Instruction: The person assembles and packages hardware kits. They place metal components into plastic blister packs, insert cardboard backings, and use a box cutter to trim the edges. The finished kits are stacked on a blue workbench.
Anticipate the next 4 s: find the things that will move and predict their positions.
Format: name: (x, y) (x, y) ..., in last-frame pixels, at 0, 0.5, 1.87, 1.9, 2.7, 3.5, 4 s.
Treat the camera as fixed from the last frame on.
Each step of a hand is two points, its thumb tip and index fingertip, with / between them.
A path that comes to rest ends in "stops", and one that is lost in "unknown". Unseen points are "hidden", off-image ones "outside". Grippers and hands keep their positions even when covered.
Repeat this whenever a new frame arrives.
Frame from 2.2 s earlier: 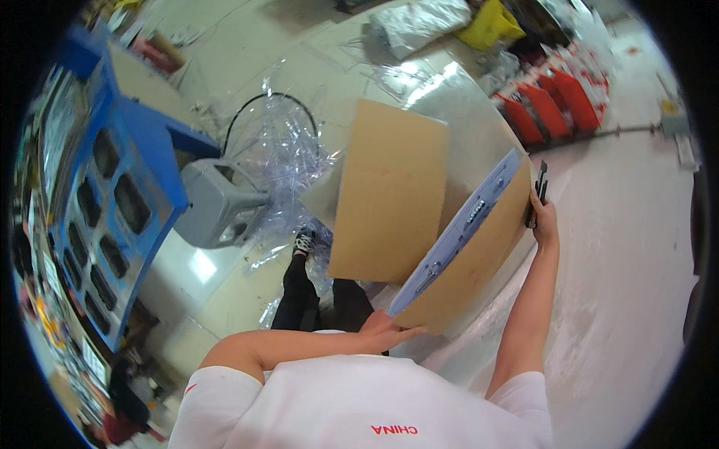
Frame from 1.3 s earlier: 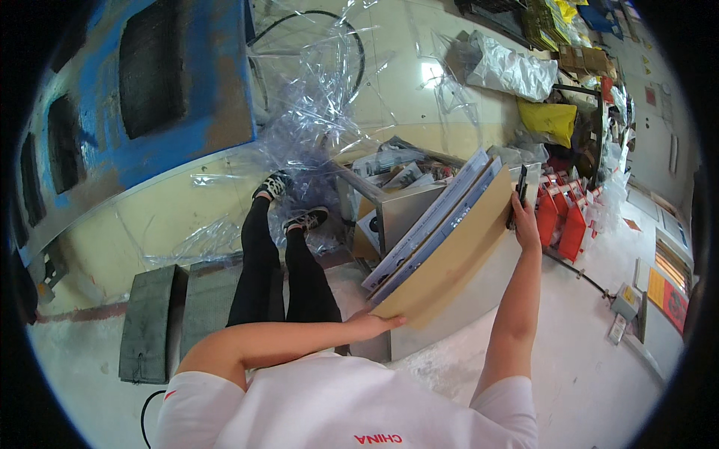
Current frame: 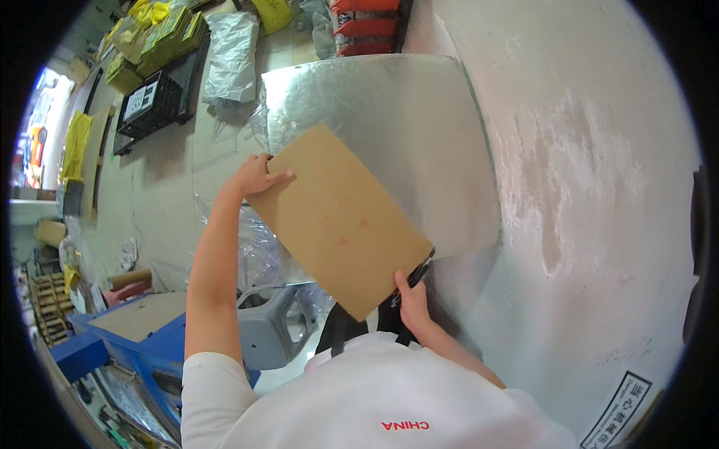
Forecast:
black box cutter: (415, 276) (462, 233) (484, 218) (483, 217) (480, 217) (491, 272) (500, 273)
cardboard-backed hardware kit: (340, 221) (350, 238) (349, 213) (349, 213) (351, 219) (412, 208) (466, 196)
cardboard-backed hardware kit: hidden hidden (352, 251) (352, 254) (354, 266) hidden hidden
left hand: (289, 175)/(268, 158) (281, 252)/(267, 239) (266, 248)/(241, 207) (264, 245)/(241, 206) (257, 238)/(252, 222) (388, 158)/(377, 143) (478, 125)/(483, 97)
right hand: (400, 273)/(398, 271) (440, 237)/(444, 237) (452, 230)/(454, 223) (453, 229)/(453, 224) (446, 217)/(443, 202) (470, 264)/(477, 276) (493, 263)/(484, 268)

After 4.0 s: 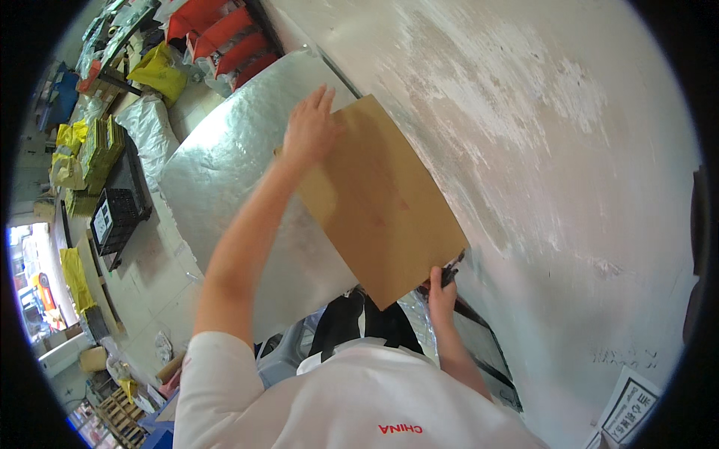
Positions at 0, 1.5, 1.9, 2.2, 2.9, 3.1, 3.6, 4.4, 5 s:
black box cutter: (449, 272) hidden hidden (340, 281) (357, 275) (351, 282) (445, 267) (448, 266) (412, 241)
cardboard-backed hardware kit: (376, 202) (274, 283) (240, 284) (235, 289) (245, 278) stops
cardboard-backed hardware kit: hidden (365, 215) (365, 215) (365, 215) (370, 213) (371, 219) (379, 211) (367, 216) (336, 273)
left hand: (340, 127)/(330, 90) (163, 246)/(167, 233) (192, 322)/(186, 310) (266, 305)/(243, 290) (284, 324)/(267, 311) (271, 311)/(254, 300) (271, 294)/(257, 281) (341, 270)/(332, 266) (288, 349)/(287, 322)
right hand: (434, 267)/(431, 270) (357, 336)/(354, 322) (329, 332)/(314, 329) (340, 287)/(347, 277) (363, 285)/(361, 263) (354, 285)/(350, 267) (438, 274)/(444, 257) (431, 274)/(428, 268) (383, 259)/(369, 233)

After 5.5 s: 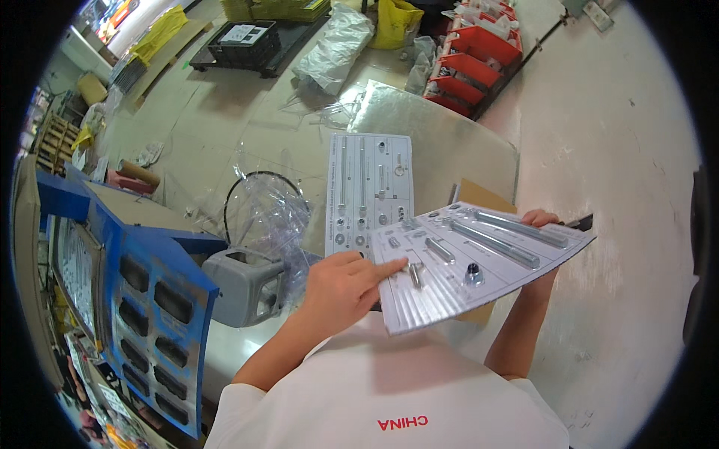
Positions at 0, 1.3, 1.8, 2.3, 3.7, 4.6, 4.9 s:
black box cutter: (577, 224) (465, 163) (422, 251) (420, 249) (419, 247) (447, 242) (520, 255)
cardboard-backed hardware kit: (472, 260) (369, 223) (368, 195) (377, 184) (367, 193) (374, 184) (374, 184)
cardboard-backed hardware kit: (486, 198) (486, 198) (486, 198) (486, 198) (486, 198) (478, 230) (510, 236)
left hand: (366, 276)/(399, 258) (322, 231)/(313, 216) (378, 128)/(377, 122) (392, 128)/(396, 124) (324, 178)/(320, 176) (390, 193)/(392, 174) (435, 248)/(438, 229)
right hand: (533, 234)/(534, 229) (455, 154)/(452, 161) (409, 251)/(411, 254) (412, 245)/(414, 250) (410, 243)/(417, 247) (440, 253)/(457, 248) (509, 261)/(516, 256)

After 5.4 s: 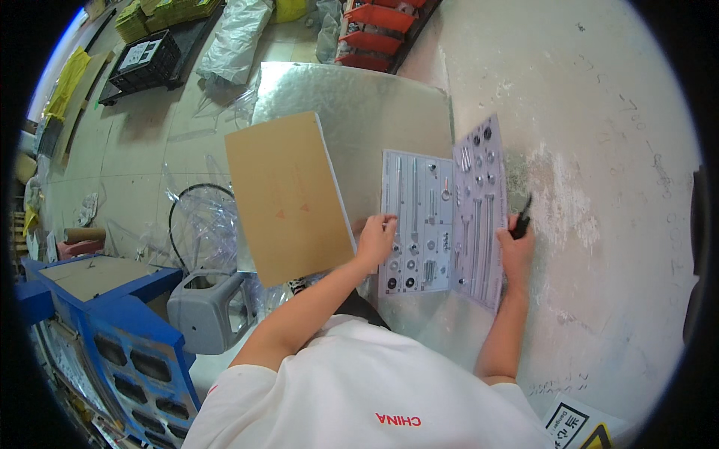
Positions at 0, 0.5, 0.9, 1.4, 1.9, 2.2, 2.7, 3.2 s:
black box cutter: (521, 220) (505, 213) (449, 253) (426, 297) (454, 275) (388, 126) (274, 119) (384, 127)
cardboard-backed hardware kit: (479, 213) (431, 232) (418, 225) (408, 224) (402, 206) (327, 204) (296, 203) (379, 208)
left hand: (394, 222)/(389, 217) (394, 207)/(395, 195) (391, 213)/(382, 198) (415, 154)/(412, 146) (362, 136)/(359, 129) (271, 266)/(273, 262) (259, 287)/(248, 289) (335, 263)/(317, 249)
right hand: (500, 226)/(509, 227) (490, 222)/(496, 225) (440, 256)/(439, 257) (424, 286)/(421, 282) (447, 266)/(449, 262) (381, 131)/(385, 123) (270, 127)/(275, 118) (379, 134)/(384, 131)

